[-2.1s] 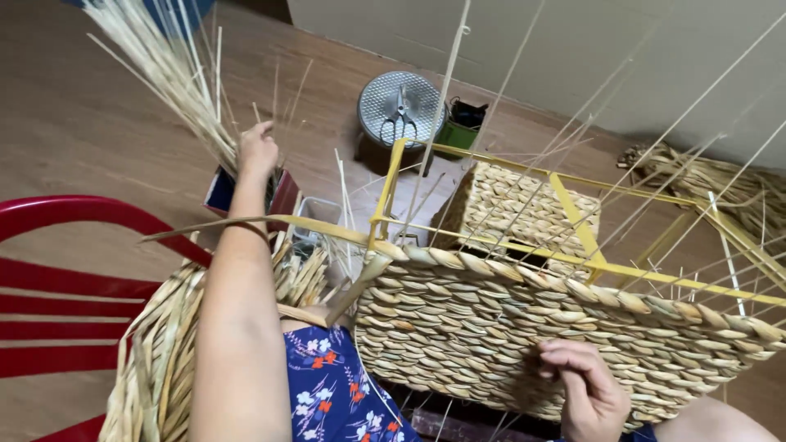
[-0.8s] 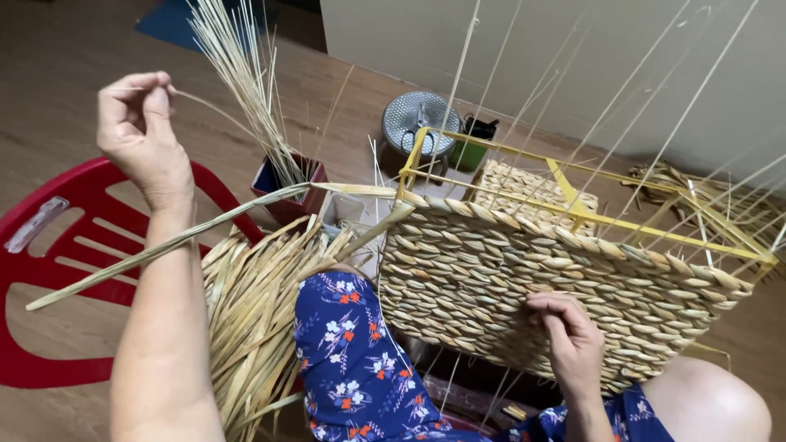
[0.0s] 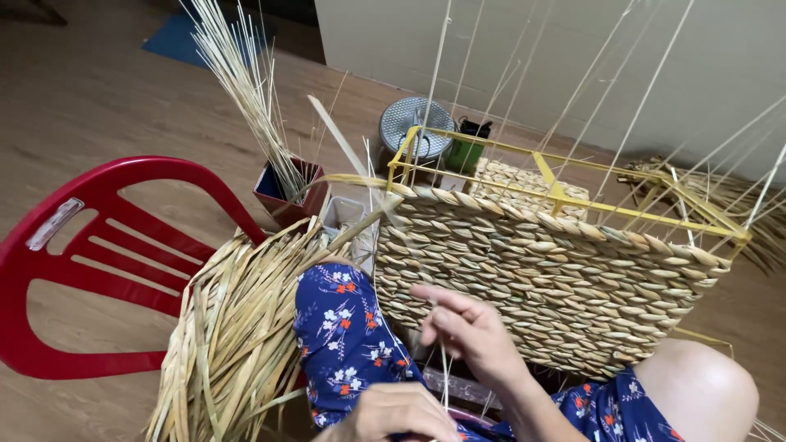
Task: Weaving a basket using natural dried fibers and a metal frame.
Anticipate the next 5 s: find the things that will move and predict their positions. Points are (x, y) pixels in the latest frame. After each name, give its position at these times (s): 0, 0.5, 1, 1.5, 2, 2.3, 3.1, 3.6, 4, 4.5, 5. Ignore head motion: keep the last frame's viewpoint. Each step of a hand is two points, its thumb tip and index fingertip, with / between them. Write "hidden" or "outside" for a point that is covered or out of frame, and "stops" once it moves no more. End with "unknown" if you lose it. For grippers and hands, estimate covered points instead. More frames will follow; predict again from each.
woven basket on yellow metal frame: (540, 258) (540, 258) (540, 258) (540, 258) (540, 258) (524, 257) (525, 262) (528, 261) (533, 260) stops
thin pale reed splint: (405, 246) (449, 376) (445, 350) (410, 296) (478, 271) (369, 205) (366, 170) (375, 210) (382, 195) (390, 177) (397, 159)
long dried fiber strand: (322, 180) (322, 180) (322, 180) (322, 180) (322, 180) (322, 180) (322, 180) (322, 180) (322, 180) (319, 208) (307, 167)
short thick dried fiber strand: (356, 228) (356, 228) (356, 228) (356, 228) (356, 228) (356, 228) (339, 249) (318, 223) (312, 206) hidden hidden
left hand: outside/(445, 435) (392, 282)/(401, 267) (436, 278)/(446, 260) (353, 259)/(356, 246) (373, 252)/(388, 239) (364, 233)/(362, 213) (386, 223)/(376, 207) (395, 199)/(386, 192) (390, 198)/(383, 195) (395, 179)/(398, 172) (406, 188)/(415, 185)
right hand: (437, 313)/(417, 293) (472, 316)/(455, 305) (457, 324)/(445, 311) (467, 332)/(471, 338) (603, 239)/(586, 248) (637, 88)/(627, 88) (393, 183)/(391, 173) (392, 178)/(397, 169) (390, 181)/(395, 165) (389, 182)/(386, 177) (435, 182)/(424, 174)

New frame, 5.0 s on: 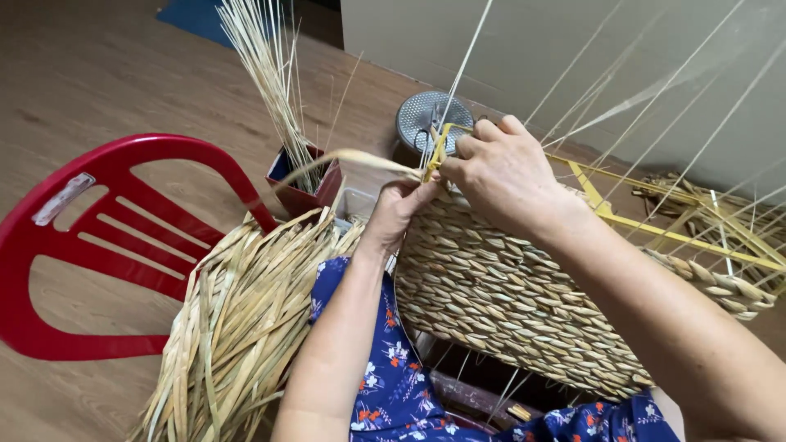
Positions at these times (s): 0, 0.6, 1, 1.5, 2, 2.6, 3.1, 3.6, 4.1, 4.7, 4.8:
thin pale reed splint: (426, 153) (433, 133) (422, 150) (408, 170) (409, 172) hidden hidden (430, 145) stops
long dried fiber strand: (334, 156) (349, 144) (340, 143) (341, 231) (339, 237) (342, 224) (339, 237) (420, 291) (497, 284) (603, 298) (607, 298)
left hand: (433, 185)/(442, 182) (436, 182)/(441, 165) (426, 175)/(435, 171) (425, 179)/(417, 176) (419, 184)/(414, 183) (411, 191)/(410, 190) (412, 193)/(407, 193) (424, 196)/(429, 173) (422, 188)/(430, 168) (415, 167)/(408, 151) (433, 178)/(436, 156)
right hand: (466, 182)/(455, 172) (466, 187)/(460, 171) (447, 194)/(445, 179) (437, 195)/(440, 180) (434, 196)/(439, 180) (395, 206)/(404, 205) (408, 185)/(408, 169) (461, 254)/(449, 224) (471, 244)/(468, 232) (512, 236)/(503, 226) (514, 236)/(504, 228)

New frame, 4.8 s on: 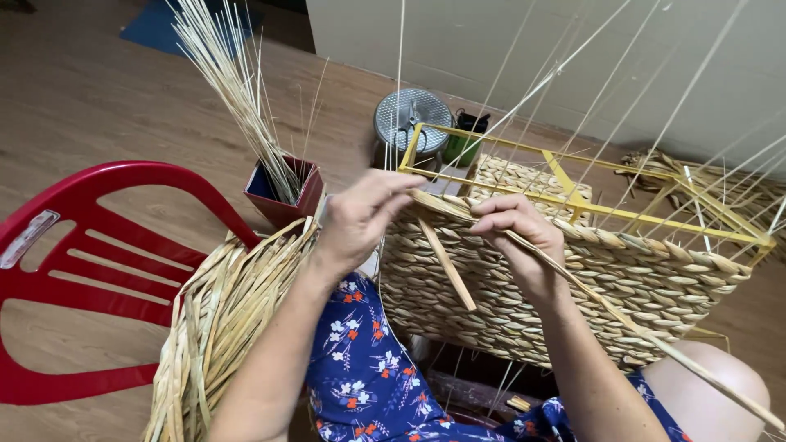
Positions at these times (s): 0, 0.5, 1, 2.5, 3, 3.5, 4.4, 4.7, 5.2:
long dried fiber strand: (583, 289) (607, 234) (543, 270) (592, 274) (478, 266) (495, 268) (471, 220) (463, 247) (510, 233)
short thick dried fiber strand: (446, 262) (446, 262) (438, 260) (478, 162) (470, 194) (459, 197) (499, 206) (478, 186) (481, 237)
left hand: (400, 186)/(400, 164) (397, 183)/(405, 172) (420, 180)/(416, 175) (423, 182)/(424, 172) (440, 183)/(438, 177) (412, 166)/(416, 159) (444, 191)/(445, 179) (447, 182)/(446, 176) (472, 200)/(478, 189)
right hand: (488, 235)/(477, 228) (439, 187)/(436, 154) (438, 221)/(438, 201) (473, 216)/(470, 196) (457, 215)/(465, 194) (491, 211)/(514, 208) (483, 204)/(475, 165) (485, 206)/(475, 199) (512, 231)/(523, 213)

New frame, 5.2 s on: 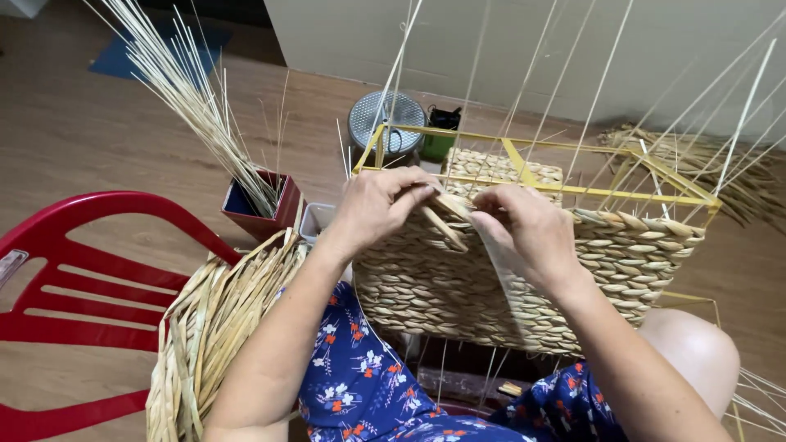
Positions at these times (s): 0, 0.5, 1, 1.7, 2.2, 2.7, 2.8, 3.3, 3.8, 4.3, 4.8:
woven basket on yellow metal frame: (513, 248) (514, 249) (513, 250) (514, 254) (527, 254) (500, 238) (500, 239) (508, 239) stops
thin pale reed splint: (343, 153) (343, 153) (343, 153) (343, 153) (352, 172) (357, 149) (332, 182) (344, 179) stops
long dried fiber strand: (473, 221) (517, 219) (582, 264) (515, 279) (501, 266) stops
short thick dried fiber strand: (445, 228) (440, 223) (466, 191) (468, 203) hidden hidden hidden hidden hidden hidden hidden
broad tapered dried fiber strand: hidden hidden hidden hidden hidden hidden hidden hidden (216, 272) (209, 417) (210, 310)
left hand: (430, 193)/(436, 181) (400, 190)/(397, 178) (443, 202)/(439, 189) (448, 201)/(459, 187) (344, 194)/(343, 180) (358, 208)/(354, 186) (350, 211)/(346, 188) (233, 291)/(214, 288) (207, 305)/(209, 306) (256, 317)/(252, 320) (199, 284)/(199, 275)
right hand: (473, 219)/(481, 200) (478, 222)/(496, 212) (475, 208)/(476, 180) (472, 204)/(487, 198) (506, 211)/(515, 202) (585, 230)/(586, 228) (590, 239)/(591, 236) (613, 266)/(615, 262) (610, 291)/(615, 286) (598, 296)/(602, 292) (564, 299)/(566, 296)

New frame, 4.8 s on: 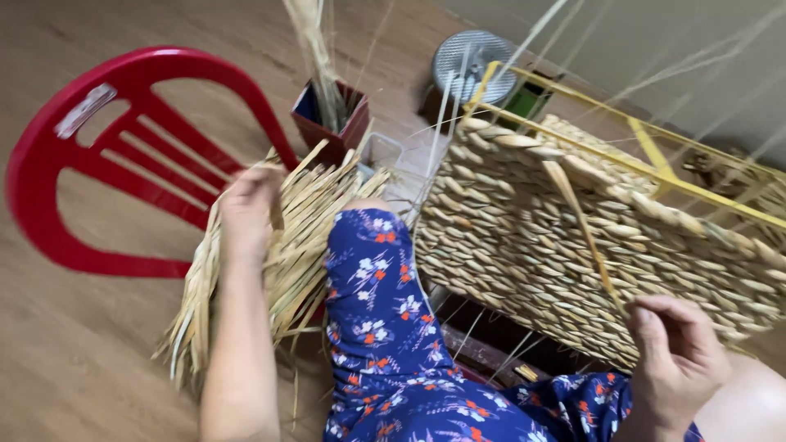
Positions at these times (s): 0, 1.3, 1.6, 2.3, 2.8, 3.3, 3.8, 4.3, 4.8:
woven basket on yellow metal frame: (583, 233) (583, 233) (594, 245) (592, 241) (591, 244) (584, 248) stops
long dried fiber strand: (592, 246) (592, 246) (592, 246) (593, 266) (608, 292) outside (644, 164) (648, 198) (701, 216)
broad tapered dried fiber strand: (273, 209) hidden hidden (747, 273) (755, 282) (784, 306) (720, 304) (651, 258) (711, 301)
left hand: (269, 180)/(271, 171) (404, 198)/(414, 181) (544, 177)/(552, 157) (547, 173)/(557, 161) (553, 168)/(566, 155) (587, 176)/(585, 165) (577, 164)/(578, 156) (600, 162)/(608, 157) (594, 162)/(585, 149)

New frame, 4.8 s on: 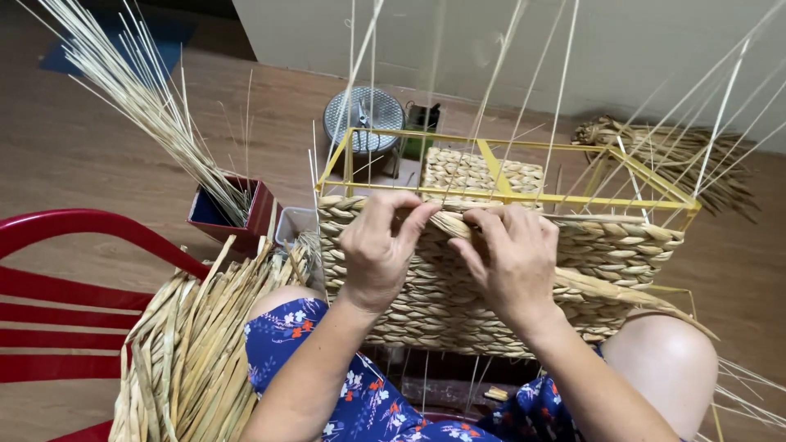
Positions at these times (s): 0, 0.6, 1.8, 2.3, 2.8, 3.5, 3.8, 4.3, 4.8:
long dried fiber strand: (540, 217) (554, 211) (520, 275) (507, 259) (541, 231) (530, 222) (528, 223) (528, 247) (527, 273)
broad tapered dried fiber strand: (583, 285) (630, 168) (641, 264) (620, 233) (647, 233) (571, 265) (579, 269) (628, 250) (612, 205)
left hand: (432, 204)/(417, 197) (456, 208)/(449, 199) (450, 196)/(449, 174) (466, 207)/(469, 201) (472, 216)/(473, 204) (479, 206)/(488, 197) (468, 227)/(461, 205) (478, 208)/(481, 188) (497, 261)/(483, 252)
right hand: (453, 244)/(470, 215) (482, 227)/(486, 216) (539, 225)/(565, 222) (513, 280)/(528, 264) (508, 211)/(512, 179) (530, 230)/(556, 225) (538, 239)/(560, 227) (583, 265)/(584, 248) (548, 195)/(565, 187)

